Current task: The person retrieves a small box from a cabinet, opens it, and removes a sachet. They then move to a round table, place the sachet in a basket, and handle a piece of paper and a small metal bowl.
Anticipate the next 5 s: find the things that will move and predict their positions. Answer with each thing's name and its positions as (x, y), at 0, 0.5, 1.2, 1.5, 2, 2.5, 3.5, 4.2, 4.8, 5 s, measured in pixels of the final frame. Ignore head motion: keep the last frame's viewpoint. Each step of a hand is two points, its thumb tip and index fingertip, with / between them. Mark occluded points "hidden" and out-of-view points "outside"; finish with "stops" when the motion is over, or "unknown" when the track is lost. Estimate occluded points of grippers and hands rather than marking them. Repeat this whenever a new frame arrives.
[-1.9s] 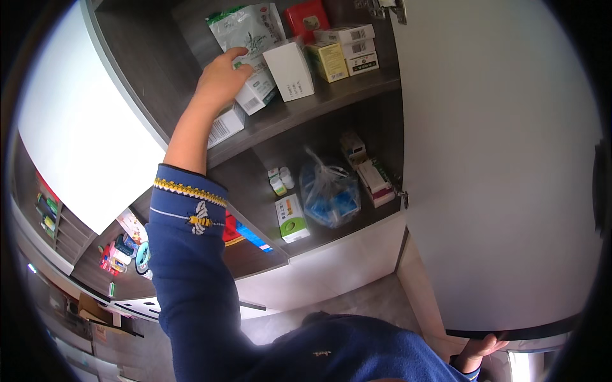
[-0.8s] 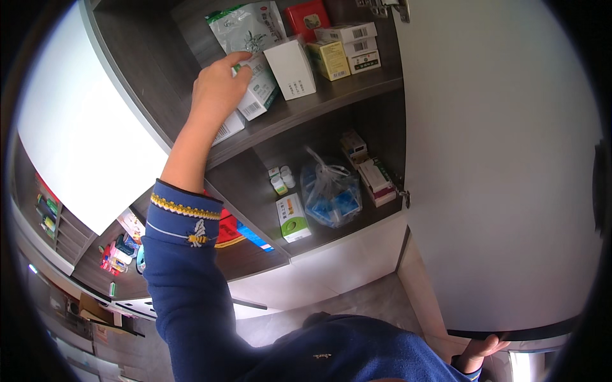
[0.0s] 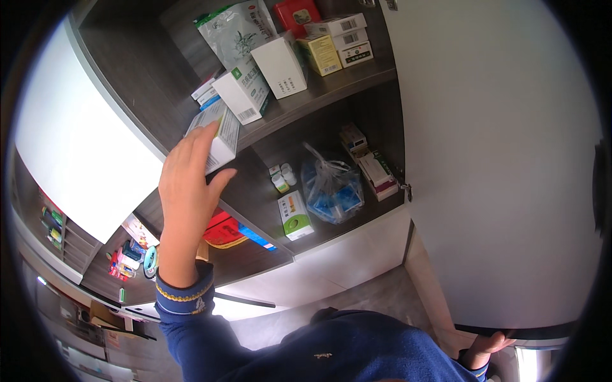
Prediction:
white and lime-green medicine box: (218, 135) (177, 169) (205, 35) outside (339, 5) (318, 14) (318, 14) (334, 7) outside (257, 0)
white barcode box with green logo: (243, 91) (243, 91) (243, 91) (243, 91) (243, 91) (246, 90) (229, 108) (220, 123) stops
left hand: (226, 170)/(216, 129) (166, 219)/(135, 191) (179, 58)/(155, 46) (295, 8)/outside (343, 19)/outside (233, 79)/(225, 64) (233, 121)/(232, 110) (321, 29)/outside (278, 2)/outside outside

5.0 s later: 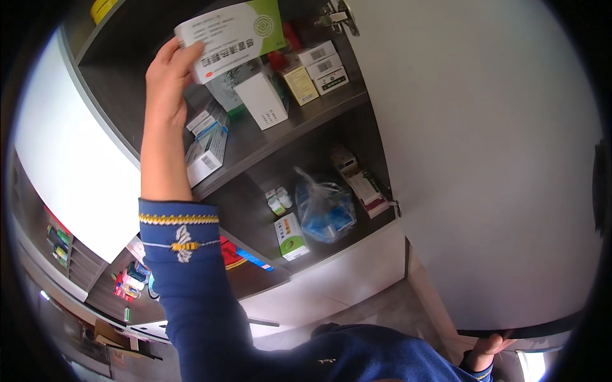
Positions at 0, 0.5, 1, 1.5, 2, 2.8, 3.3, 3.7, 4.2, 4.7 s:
white and lime-green medicine box: (231, 40) (179, 85) (169, 107) (178, 129) (194, 141) (189, 146) stops
tall plain white box: (262, 99) (262, 99) (262, 99) (262, 99) (262, 99) (262, 99) (255, 111) (225, 130) stops
white cabinet door with black handle: (488, 172) (483, 168) (479, 166) (482, 161) (481, 169) (485, 171) (483, 182) (482, 185) (480, 197) (488, 189)
left hand: (200, 42)/(194, 37) (159, 100)/(143, 86) (160, 144)/(148, 114) (180, 173)/(182, 151) (204, 147)/(202, 121) (241, 85)/(228, 62) (256, 76)/(255, 66) (224, 100)/(219, 94) (218, 85)/(212, 70) (334, 296)/(331, 294)
right hand: (492, 348)/(516, 307) (498, 340)/(519, 305) (504, 336)/(519, 304) (508, 332)/(516, 303) (505, 339)/(520, 306) (500, 343)/(520, 308) (499, 345)/(521, 305) (500, 346)/(522, 308) (504, 347)/(525, 309) (518, 339)/(532, 307)

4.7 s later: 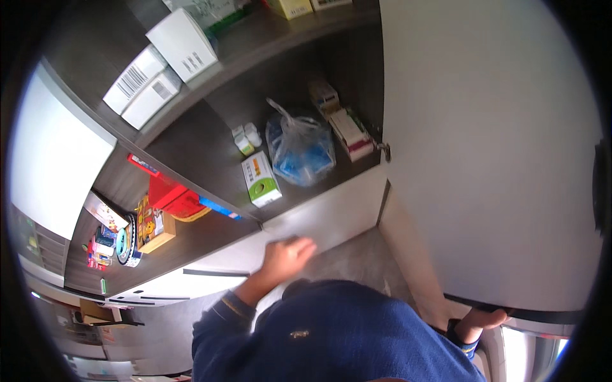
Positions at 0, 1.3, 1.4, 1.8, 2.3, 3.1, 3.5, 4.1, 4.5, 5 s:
white cabinet door with black handle: (488, 153) (503, 105) (504, 105) (501, 104) (501, 142) (485, 150) (471, 170) (310, 172) (290, 152) (228, 125)
left hand: (313, 249)/(310, 245) (339, 267)/(341, 262) (340, 269)/(341, 265) (341, 277)/(343, 270) (346, 281)/(348, 275) (321, 299)/(323, 294) (274, 313)/(276, 307) (241, 319)/(243, 315) (239, 313)/(242, 309) (240, 313)/(242, 309)
right hand: (505, 316)/(517, 285) (495, 296)/(506, 277) (495, 297)/(506, 277) (495, 299)/(506, 274) (503, 314)/(515, 278) (491, 321)/(507, 289) (456, 327)/(493, 310) (318, 263)/(332, 249) (290, 213)/(305, 190) (252, 177)/(267, 169)

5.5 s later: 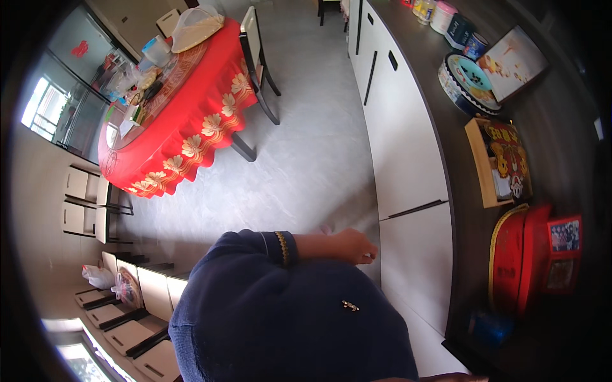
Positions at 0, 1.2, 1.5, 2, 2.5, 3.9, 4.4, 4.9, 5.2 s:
green flip-top carton with white interior: (135, 116) (135, 116) (135, 116) (135, 116) (143, 108) outside outside outside outside
left hand: (369, 263)/(371, 259) (269, 98)/(269, 96) (176, 109)/(174, 109) (141, 130)/(131, 142) (145, 114)/(135, 113) outside outside outside outside
right hand: (493, 370)/(496, 376) (416, 33)/(425, 28) (296, 39)/(292, 37) (234, 42)/(232, 42) (232, 41)/(231, 41) (326, 11)/(325, 9) (359, 6)/(359, 5) (377, 3)/outside (380, 2)/outside

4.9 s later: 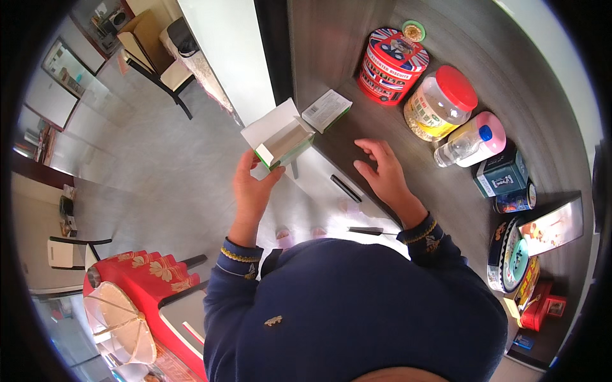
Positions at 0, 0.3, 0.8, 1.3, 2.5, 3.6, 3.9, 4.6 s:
green flip-top carton with white interior: (280, 138) (271, 141) (265, 145) (269, 141) (267, 136) (324, 112) (324, 103) (326, 102)
small flat white and green pill box: (327, 110) (327, 110) (323, 110) (323, 110) (328, 108) (383, 100) (386, 104) (376, 134)
left hand: (279, 169)/(262, 150) (267, 172)/(249, 152) (267, 177)/(250, 157) (267, 173)/(251, 154) (268, 166)/(252, 149) (320, 137)/(304, 119) (321, 131)/(300, 111) (314, 135)/(307, 112)
right hand: (358, 165)/(359, 144) (345, 137)/(352, 113) (320, 132)/(333, 100) (319, 134)/(331, 101) (322, 127)/(340, 94) (419, 106)/(381, 97) (422, 109)/(383, 100) (372, 150)/(383, 121)

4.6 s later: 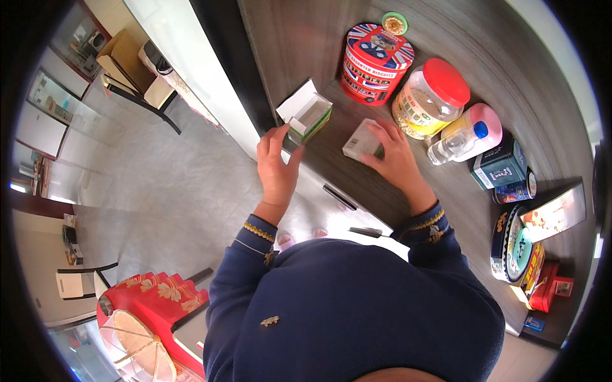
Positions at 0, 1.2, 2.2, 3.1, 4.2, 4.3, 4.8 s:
green flip-top carton with white interior: (306, 114) (305, 131) (304, 123) (302, 116) hidden hidden hidden
small flat white and green pill box: (363, 140) (339, 149) (342, 143) (349, 153) (150, 336) (159, 345) outside
left hand: (298, 149)/(288, 127) (293, 140)/(283, 125) (295, 147)/(295, 135) (286, 217)/(275, 197) (156, 344)/(155, 350) (165, 352)/(165, 361) outside
right hand: (361, 157)/(369, 125) (327, 129)/(320, 121) (335, 155)/(338, 117) (370, 170)/(345, 141) (138, 318)/(134, 319) (145, 328)/(141, 331) outside

